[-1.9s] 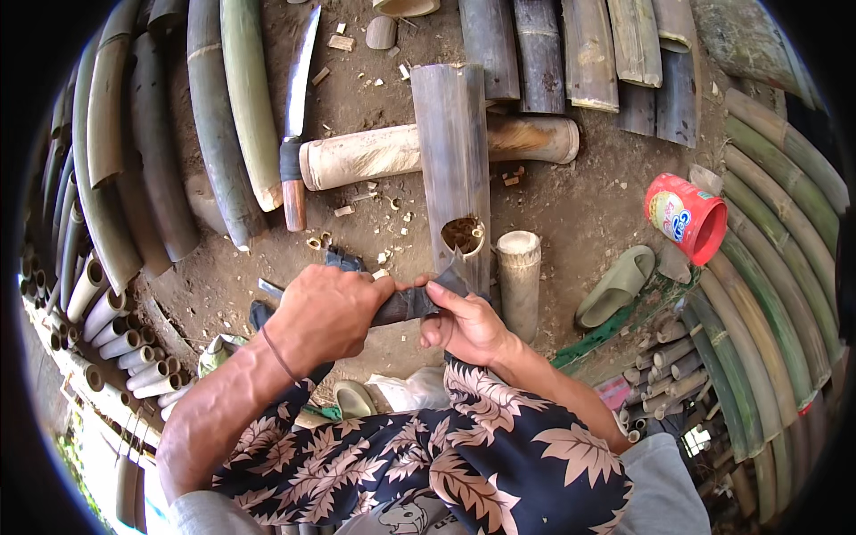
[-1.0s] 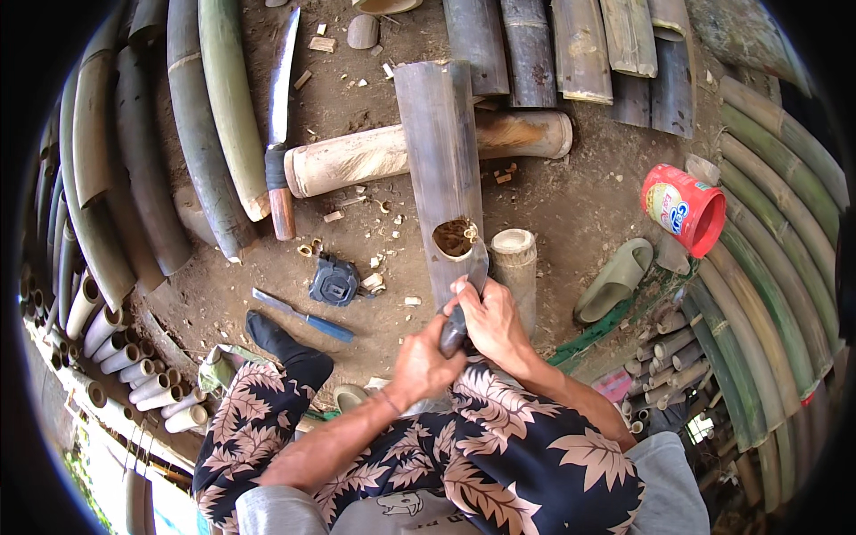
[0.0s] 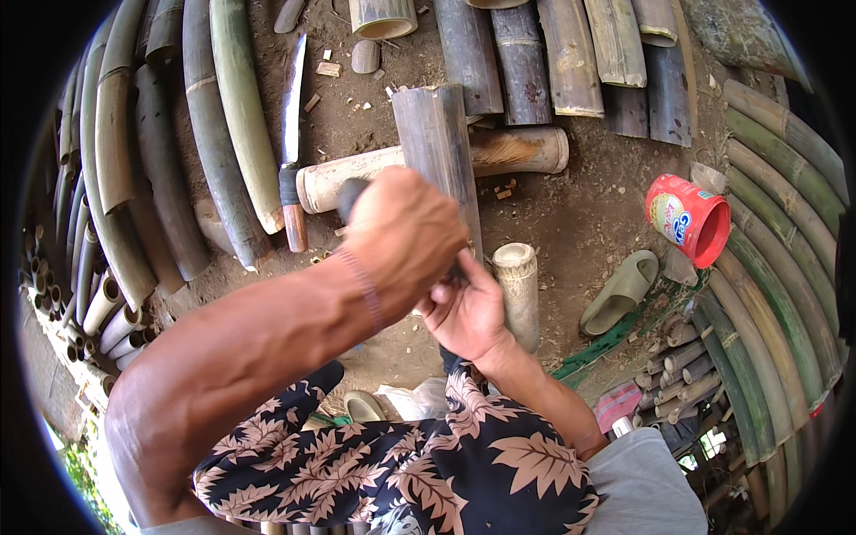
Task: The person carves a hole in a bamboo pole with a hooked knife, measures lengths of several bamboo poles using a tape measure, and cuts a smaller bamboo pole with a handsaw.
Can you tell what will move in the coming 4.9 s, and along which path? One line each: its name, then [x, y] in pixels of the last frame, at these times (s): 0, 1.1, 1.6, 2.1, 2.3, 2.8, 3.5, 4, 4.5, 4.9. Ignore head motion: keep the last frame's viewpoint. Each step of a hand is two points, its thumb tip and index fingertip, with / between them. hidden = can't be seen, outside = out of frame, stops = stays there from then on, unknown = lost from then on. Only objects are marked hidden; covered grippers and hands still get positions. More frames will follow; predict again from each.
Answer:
hooked knife with dark wooden handle: [358, 201] [515, 281] [466, 315] [536, 240] [507, 160] [523, 322] [546, 223] [488, 167] [481, 349] [476, 348]
left hand: [413, 245]/[392, 250] [495, 268]/[519, 282] [459, 295]/[449, 308] [464, 250]/[489, 265] [442, 254]/[479, 260] [525, 363]/[507, 321] [467, 251]/[436, 244] [463, 243]/[446, 247] [455, 281]/[448, 238] [462, 275]/[448, 240]
right hand: [466, 251]/[443, 243] [537, 286]/[543, 283] [450, 321]/[457, 304] [503, 268]/[499, 254] [464, 244]/[468, 234] [559, 317]/[563, 290] [515, 214]/[519, 208] [450, 170]/[459, 169] [472, 370]/[467, 359] [476, 365]/[473, 357]

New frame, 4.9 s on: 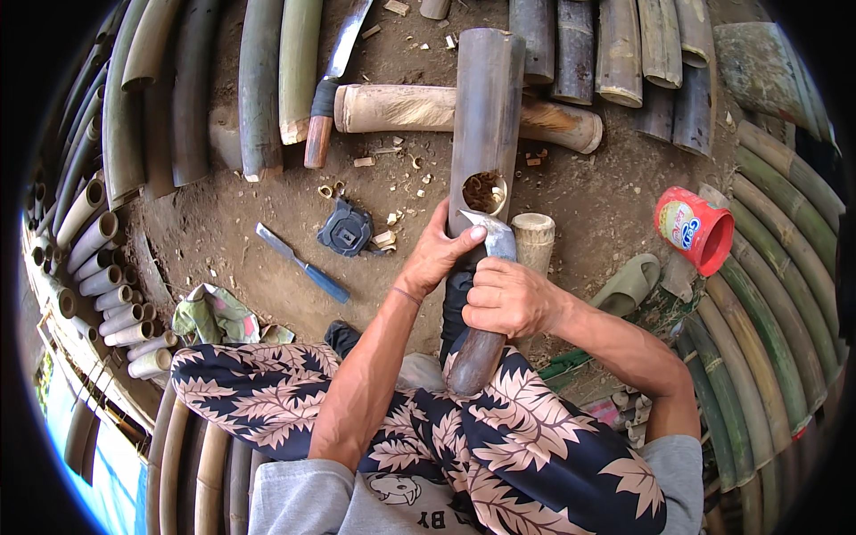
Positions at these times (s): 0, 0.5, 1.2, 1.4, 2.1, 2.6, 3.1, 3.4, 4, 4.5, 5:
hooked knife with dark wooden handle: [488, 305] [490, 270] [604, 162] [615, 169] [495, 314] [492, 307] [550, 304] [612, 175] [596, 186] stops
green bamboo pole: [298, 51] [298, 51] [298, 51] [298, 51] [298, 51] [298, 51] [298, 51] [298, 51] outside [307, 128] [165, 108]
dark grey bamboo pole: [258, 72] [258, 72] [258, 72] [258, 72] [258, 72] [258, 72] [258, 72] [266, 11] [230, 37] stops
short pale bamboo piece: [532, 243] [532, 243] [532, 243] [532, 243] [532, 243] [532, 243] [532, 243] [532, 243] [532, 243] [532, 243] [528, 293]
left hand: [484, 227]/[467, 199] [486, 213]/[461, 207] [502, 232]/[458, 198] [500, 232]/[458, 199] [490, 233]/[468, 199] [505, 225]/[465, 200] [467, 203]/[415, 179] [286, 145]/[241, 138] [273, 141]/[263, 115] [233, 187]/[259, 149] [212, 423]/[138, 147]
right hand: [485, 325]/[484, 315] [480, 297]/[481, 290] [589, 166]/[574, 159] [600, 166]/[586, 170] [486, 342]/[483, 305] [482, 317]/[486, 307] [531, 289]/[536, 281] [596, 199]/[621, 169] [536, 231]/[557, 192] [353, 313]/[363, 233] [519, 301]/[562, 272]

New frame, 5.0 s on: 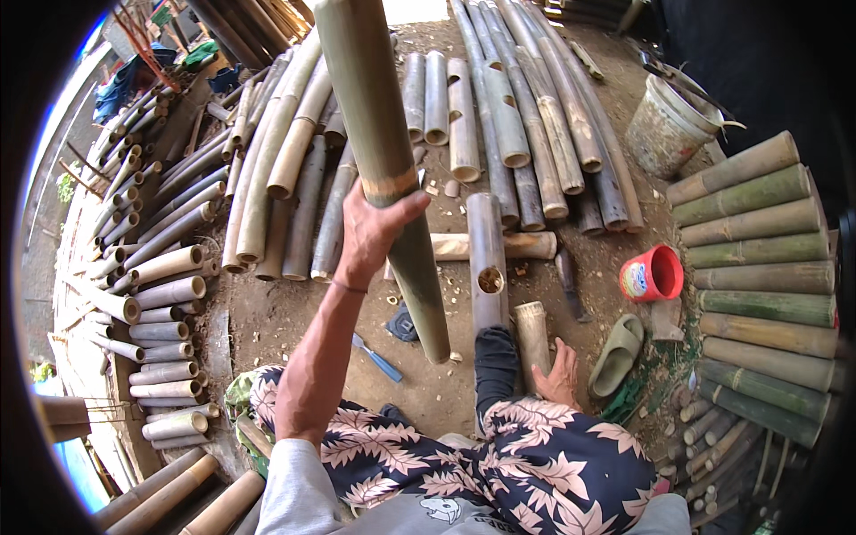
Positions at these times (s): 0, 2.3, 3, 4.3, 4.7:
hooked knife with dark wooden handle: [568, 281] [568, 281] [568, 281] [547, 317] [529, 318]
green bamboo pole: [389, 181] [587, 197] [427, 183] [395, 192] [395, 192]
left hand: [430, 194]/[410, 174] [580, 260]/[563, 179] [455, 28]/[425, 50] [537, 315]/[548, 332] [518, 306]/[533, 308]

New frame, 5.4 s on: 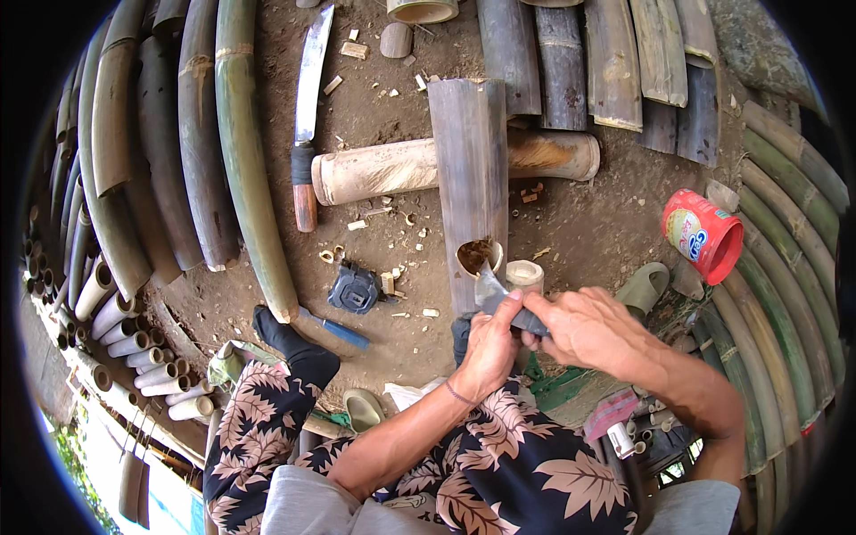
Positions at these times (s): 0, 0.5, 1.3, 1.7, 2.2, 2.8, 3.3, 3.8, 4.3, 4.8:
hooked knife with dark wooden handle: [527, 318] [478, 329] [523, 269] [555, 166] [470, 344] [440, 264] [416, 289] [473, 333] [415, 319] [423, 323]
left hand: [514, 292]/[535, 290] [477, 296]/[463, 320] [503, 251]/[533, 261] [464, 236]/[494, 231] [457, 379]/[445, 334] [404, 273]/[391, 259] [379, 289]/[373, 280] [469, 363]/[459, 342] [371, 328]/[382, 310] [384, 329]/[393, 318]
right hand: [542, 334]/[538, 301] [466, 345]/[474, 298] [539, 281]/[539, 269] [497, 244]/[505, 236] [480, 314]/[467, 330] [492, 249]/[461, 248] [464, 283]/[436, 274] [476, 305]/[472, 311] [449, 302]/[422, 300] [460, 304]/[436, 304]

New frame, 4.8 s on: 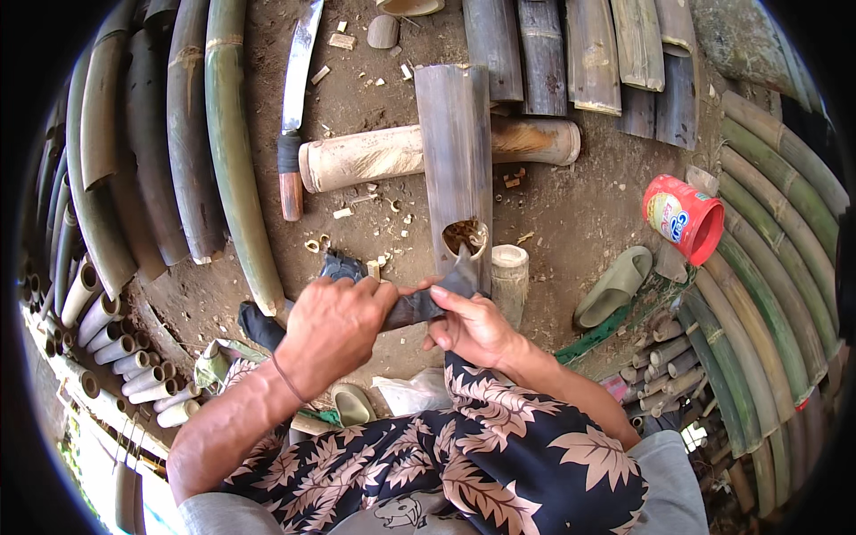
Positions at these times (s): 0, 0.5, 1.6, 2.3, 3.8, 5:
hooked knife with dark wooden handle: [411, 308] [419, 310] [396, 284] [404, 265] [487, 307] [485, 311]
left hand: [372, 315]/[380, 303] [382, 321]/[388, 309] [382, 300]/[375, 289] [371, 254]/[361, 254] [474, 283]/[473, 317] [472, 279]/[467, 315]
right hand: [446, 287]/[423, 287] [453, 295]/[434, 289] [411, 267]/[401, 269] [447, 262]/[422, 251] [477, 315]/[479, 300] [477, 326]/[474, 292]

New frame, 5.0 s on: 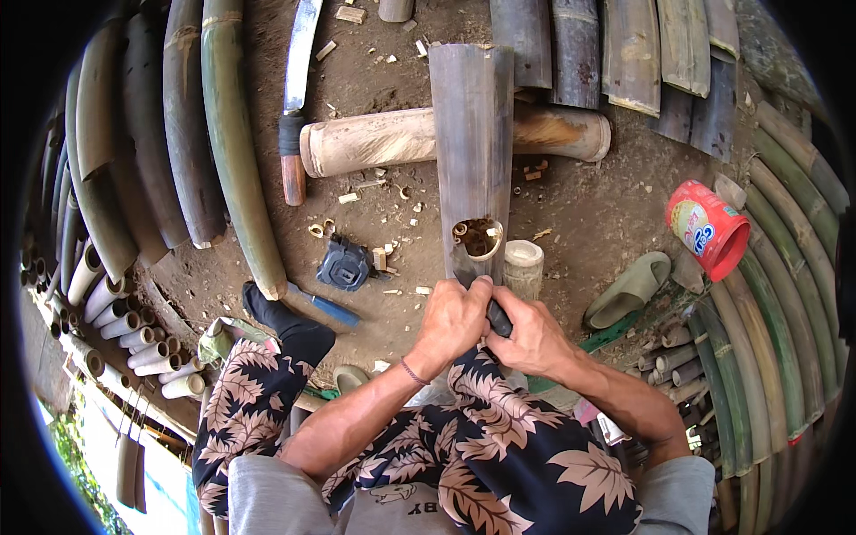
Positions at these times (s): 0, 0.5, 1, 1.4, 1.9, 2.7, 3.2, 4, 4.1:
hooked knife with dark wooden handle: [495, 313] [503, 302] [593, 197] [532, 275] [394, 296] [479, 312] [598, 219] [603, 249] [603, 249]
green bamboo pole: [227, 123] [227, 123] [227, 123] [227, 123] [227, 123] [227, 123] [217, 90] [119, 239] [72, 256]
left hand: [484, 279]/[475, 314] [493, 264]/[484, 289] [469, 229]/[498, 237] [521, 348]/[513, 300] [356, 310]/[360, 289] [495, 354]/[482, 326] [283, 258]/[249, 236] [71, 337]/[76, 201] unknown
right hand: [484, 328]/[485, 292] [496, 312]/[499, 280] [516, 258]/[519, 243] [521, 281]/[527, 275] [456, 290]/[427, 283] [486, 279]/[482, 282] [586, 225]/[609, 218] [528, 327]/[557, 310] [528, 338]/[557, 322]

